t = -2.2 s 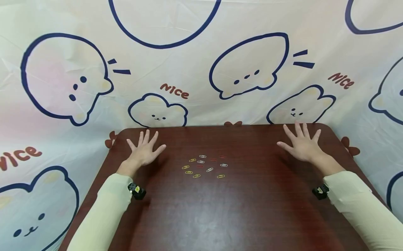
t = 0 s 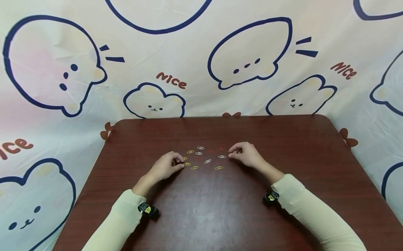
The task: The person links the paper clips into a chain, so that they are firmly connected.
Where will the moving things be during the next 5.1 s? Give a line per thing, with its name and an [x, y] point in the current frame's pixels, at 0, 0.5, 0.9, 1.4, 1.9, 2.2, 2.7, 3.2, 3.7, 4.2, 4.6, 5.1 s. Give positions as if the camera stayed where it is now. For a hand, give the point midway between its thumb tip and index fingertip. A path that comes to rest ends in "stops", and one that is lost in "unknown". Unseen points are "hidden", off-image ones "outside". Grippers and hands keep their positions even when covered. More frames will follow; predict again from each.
yellow paper clip: [187, 164] [187, 164] [187, 166] [187, 165] [187, 161] [188, 156] [194, 150] [200, 142] [203, 139] stops
white paper clip: [222, 157] [222, 157] [222, 156] [221, 158] [221, 155] [220, 153] [217, 147] [213, 140] [207, 138] [206, 139] [207, 139] [209, 137]
left hand: [180, 165] [181, 165] [181, 166] [180, 166] [180, 161] [181, 157] [187, 151] [192, 143] [195, 140] stops
right hand: [225, 155] [220, 158] [219, 157] [220, 158] [220, 156] [218, 154] [216, 147] [212, 140] [206, 139] [205, 139] [206, 139] [209, 138]

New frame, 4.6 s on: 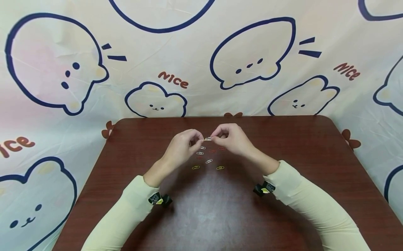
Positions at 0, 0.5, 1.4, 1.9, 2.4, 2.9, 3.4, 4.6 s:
right hand: [208, 139] [210, 138] [208, 140] [207, 141] [206, 141] [205, 141] [209, 146] [215, 169]

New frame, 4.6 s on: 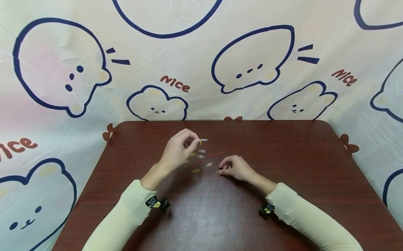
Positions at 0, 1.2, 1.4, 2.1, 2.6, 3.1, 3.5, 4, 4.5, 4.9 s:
yellow paper clip: [219, 172] [220, 172] [220, 170] [218, 159] [219, 151] [217, 141] [211, 139] [207, 140] [208, 139] [211, 138]
right hand: [215, 172] [217, 172] [217, 170] [216, 159] [218, 152] [216, 142] [210, 140] [205, 140] [207, 139] [209, 138]

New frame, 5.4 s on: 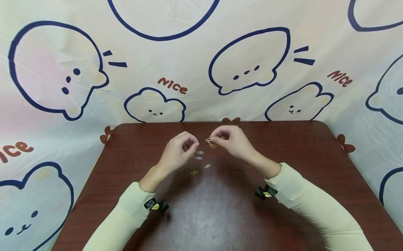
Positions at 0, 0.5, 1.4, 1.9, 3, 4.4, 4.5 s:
yellow paper clip: [213, 146] [204, 150] stops
white paper clip: [210, 143] [205, 145] [204, 146] [203, 146] stops
right hand: [206, 139] [205, 140] [203, 142] [207, 138] [215, 150] [216, 154] [216, 154]

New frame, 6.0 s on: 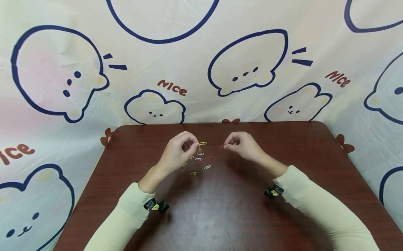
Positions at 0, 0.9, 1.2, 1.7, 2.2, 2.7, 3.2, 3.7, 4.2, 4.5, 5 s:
yellow paper clip: [200, 151] [202, 152] [203, 152] [203, 152] [202, 152] [203, 152] [201, 151] [201, 151] [214, 155] [206, 155] [207, 157]
white paper clip: [200, 147] [201, 147] [201, 147] [203, 148] [202, 148] [203, 148] [201, 147] [200, 147] [211, 150] [206, 150] [207, 152]
red paper clip: [222, 147] [219, 143] [215, 143] [208, 143] stops
right hand: [220, 147] [219, 142] [215, 142] [207, 143] stops

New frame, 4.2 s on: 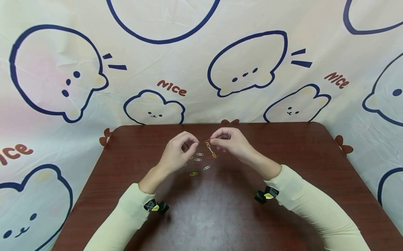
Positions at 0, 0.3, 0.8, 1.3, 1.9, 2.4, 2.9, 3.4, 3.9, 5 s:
yellow paper clip: [214, 155] [205, 156] [207, 157] [208, 159] [209, 157] [203, 155] [200, 156] hidden hidden [202, 157]
white paper clip: [211, 151] [206, 151] [207, 152] [207, 153] [206, 152] [203, 151] stops
yellow paper clip: [208, 144] [207, 144] [207, 146] [206, 147] [204, 147] stops
right hand: [206, 141] [206, 141] [206, 143] [205, 145] [205, 143] [208, 143] [209, 145] [208, 152] [208, 156] [207, 158]

